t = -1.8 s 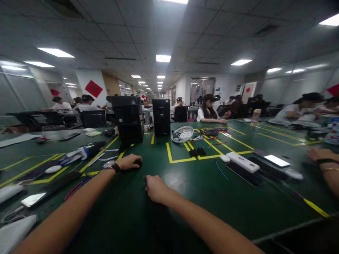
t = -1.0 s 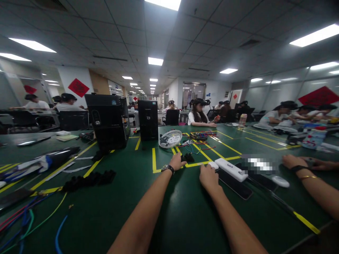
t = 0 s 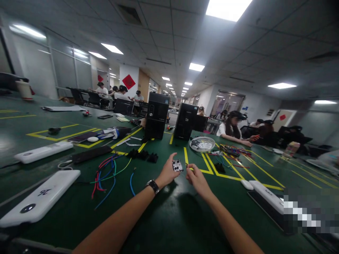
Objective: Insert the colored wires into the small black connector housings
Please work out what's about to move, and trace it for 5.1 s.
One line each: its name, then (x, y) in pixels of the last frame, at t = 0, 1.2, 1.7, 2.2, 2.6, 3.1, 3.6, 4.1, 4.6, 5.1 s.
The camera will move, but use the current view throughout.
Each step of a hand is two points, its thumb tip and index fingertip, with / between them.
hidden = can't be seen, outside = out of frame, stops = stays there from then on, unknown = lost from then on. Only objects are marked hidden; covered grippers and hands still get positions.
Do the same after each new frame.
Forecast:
black connector housing: (177, 166) (182, 165) (182, 165) (182, 167) (183, 168) (185, 169) (178, 172) (179, 173) (175, 171) (172, 168)
black wire: (190, 169) (186, 175) (187, 175) (186, 175) (187, 176) (188, 174) (181, 178) (182, 179) (178, 178) (175, 175)
left hand: (180, 173)/(177, 154) (184, 172)/(183, 158) (185, 173)/(184, 159) (185, 174)/(185, 159) (186, 174)/(185, 159) (181, 162)/(183, 155) (179, 166)/(185, 166) (180, 167)/(184, 166) (174, 160)/(177, 160) (171, 158)/(169, 154)
right hand: (187, 169)/(186, 169) (184, 173)/(185, 177) (185, 174)/(185, 178) (184, 175)/(185, 178) (184, 174)/(186, 179) (187, 173)/(186, 178) (181, 177)/(181, 185) (181, 177)/(185, 189) (179, 178)/(180, 187) (176, 176)/(175, 185)

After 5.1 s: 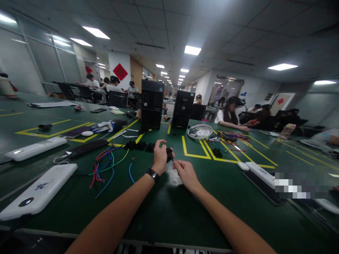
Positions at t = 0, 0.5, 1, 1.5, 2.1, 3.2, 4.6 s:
black wire: (173, 162) (176, 162) (176, 161) (174, 162) (173, 162) (179, 158) hidden
left hand: (168, 145)/(166, 142) (169, 147)/(167, 145) (169, 145)/(174, 146) (170, 146)/(174, 150) (168, 145)/(173, 148) (169, 146)/(173, 151) (114, 155)/(111, 154)
right hand: (174, 162)/(173, 170) (175, 165)/(174, 172) (178, 161)/(175, 169) (175, 165)/(173, 171) (175, 162)/(172, 170) (179, 161)/(176, 165) (155, 164)/(153, 173)

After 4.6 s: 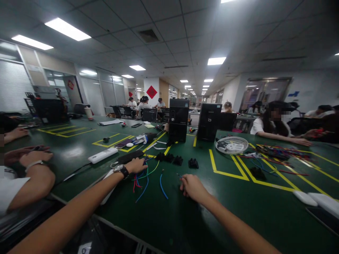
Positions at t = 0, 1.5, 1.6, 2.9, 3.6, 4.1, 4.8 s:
black connector housing: hidden hidden hidden (238, 173) (204, 179) (192, 168) (194, 168)
bundle of colored wires: (141, 174) (200, 204) (237, 212) (320, 227) (299, 214) (308, 228) (308, 228)
blue wire: (161, 185) hidden hidden hidden hidden (231, 199) (231, 206)
left hand: (148, 166)/(145, 164) (156, 164)/(159, 154) (167, 164)/(169, 155) (240, 181)/(241, 168) (209, 190)/(205, 174) (200, 174)/(192, 160) (199, 176)/(196, 163)
right hand: (182, 178)/(180, 187) (192, 197)/(190, 196) (226, 199)/(222, 196) (281, 205)/(276, 195) (273, 184)/(272, 183) (209, 173)/(209, 176) (206, 184)/(205, 184)

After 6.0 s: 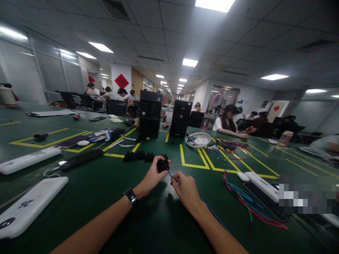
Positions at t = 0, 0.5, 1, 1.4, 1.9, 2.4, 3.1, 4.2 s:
black connector housing: (163, 165) (162, 165) (163, 166) (163, 165) (163, 168) (164, 168) (161, 166) (171, 177)
blue wire: (206, 205) (204, 206) (203, 202) (207, 206) (206, 205) (202, 202) (198, 202) (210, 198)
left hand: (168, 171)/(165, 160) (168, 169)/(162, 160) (170, 169)/(163, 158) (172, 170)/(163, 158) (160, 154)/(170, 160) (163, 159)/(168, 160) (159, 160)/(159, 154) (167, 162)/(169, 165)
right hand: (173, 180)/(172, 180) (170, 181)/(168, 181) (168, 177)/(165, 183) (168, 175)/(166, 181) (166, 178)/(164, 185) (168, 177)/(167, 186) (163, 178)/(164, 187) (168, 185)/(172, 170)

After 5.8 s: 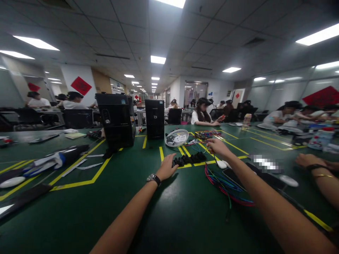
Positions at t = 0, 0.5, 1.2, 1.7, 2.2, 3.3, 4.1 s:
black connector housing: hidden (170, 168) (169, 170) (141, 188) (130, 185) stops
blue wire: hidden (109, 211) (83, 222) stops
yellow-green wire: hidden hidden hidden (179, 188) (159, 205) (151, 188) (148, 188)
left hand: (177, 166)/(176, 154) (133, 139)/(134, 131) (174, 172)/(169, 167) (156, 189)/(148, 175) (140, 179)/(139, 168) (142, 177)/(144, 170) (146, 179)/(145, 172)
right hand: (203, 144)/(201, 142) (119, 163)/(119, 166) (214, 176)/(212, 177) (166, 169)/(166, 169) (150, 181)/(153, 183) (148, 185)/(148, 189) (145, 188)/(145, 193)

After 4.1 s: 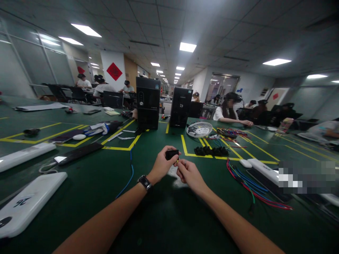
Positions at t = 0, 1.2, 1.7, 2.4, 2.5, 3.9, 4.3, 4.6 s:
black connector housing: (172, 155) (171, 159) (170, 157) (170, 157) (167, 157) (162, 158) (151, 153) (150, 152)
yellow-green wire: (179, 163) (179, 163) (177, 161) (175, 163) (173, 162) (174, 162) (174, 166) (168, 168)
left hand: (178, 155)/(177, 150) (168, 147)/(172, 145) (166, 148)/(167, 142) (167, 149)/(167, 143) (166, 149)/(166, 143) (161, 144)/(164, 149) (153, 140)/(153, 142) (149, 154)/(153, 147)
right hand: (177, 162)/(176, 167) (177, 162)/(178, 171) (178, 162)/(179, 173) (174, 163)/(176, 174) (175, 162)/(176, 173) (172, 167)/(172, 172) (174, 169)/(173, 175) (168, 170)/(165, 177)

